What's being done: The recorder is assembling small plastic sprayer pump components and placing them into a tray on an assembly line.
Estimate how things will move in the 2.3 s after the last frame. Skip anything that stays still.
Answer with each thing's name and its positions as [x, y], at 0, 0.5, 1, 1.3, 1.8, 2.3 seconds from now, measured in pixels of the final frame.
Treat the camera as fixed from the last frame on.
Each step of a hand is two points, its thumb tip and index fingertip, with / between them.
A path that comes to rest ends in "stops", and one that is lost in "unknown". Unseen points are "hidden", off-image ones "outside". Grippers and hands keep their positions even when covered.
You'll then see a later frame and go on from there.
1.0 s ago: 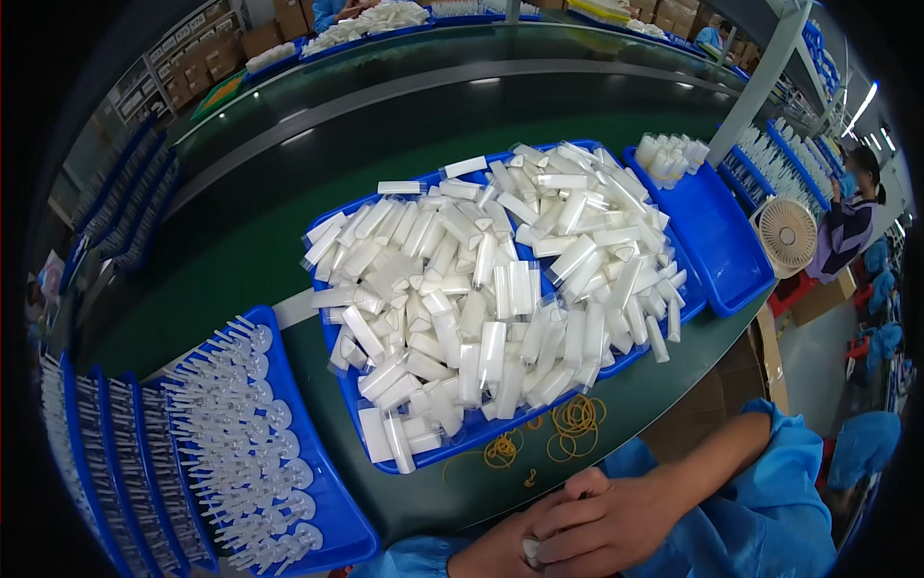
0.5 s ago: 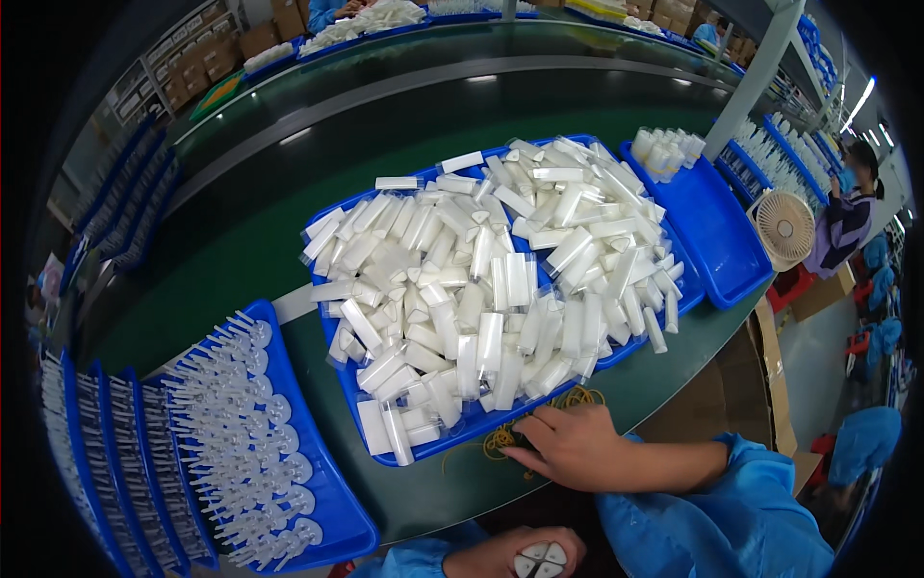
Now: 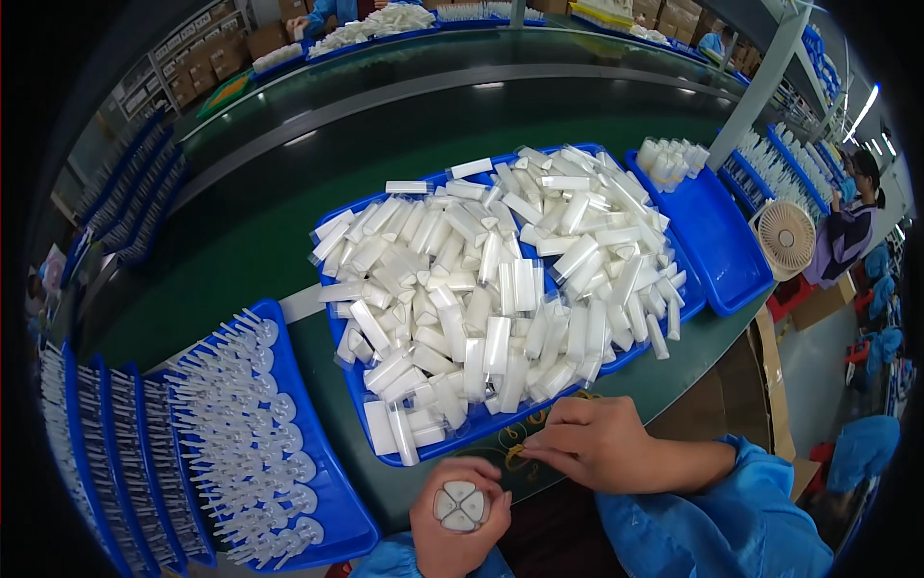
bundle of white wrapped wedge pieces: [461, 506] [489, 514] [527, 482] [467, 492] [536, 494] [720, 247]
yellow rubber band: [515, 455] [538, 483] [519, 532] [547, 510] [669, 355] [719, 246]
left hand: [506, 494]/[487, 480] [533, 558]/[520, 539] [540, 485]/[443, 402] [526, 505]/[413, 411] [540, 489]/[493, 445] [351, 511]/[330, 476]
right hand: [532, 455]/[541, 449] [537, 480]/[543, 464] [611, 576]/[570, 554] [663, 486]/[640, 512] [549, 517]/[513, 483] [728, 262]/[736, 241]

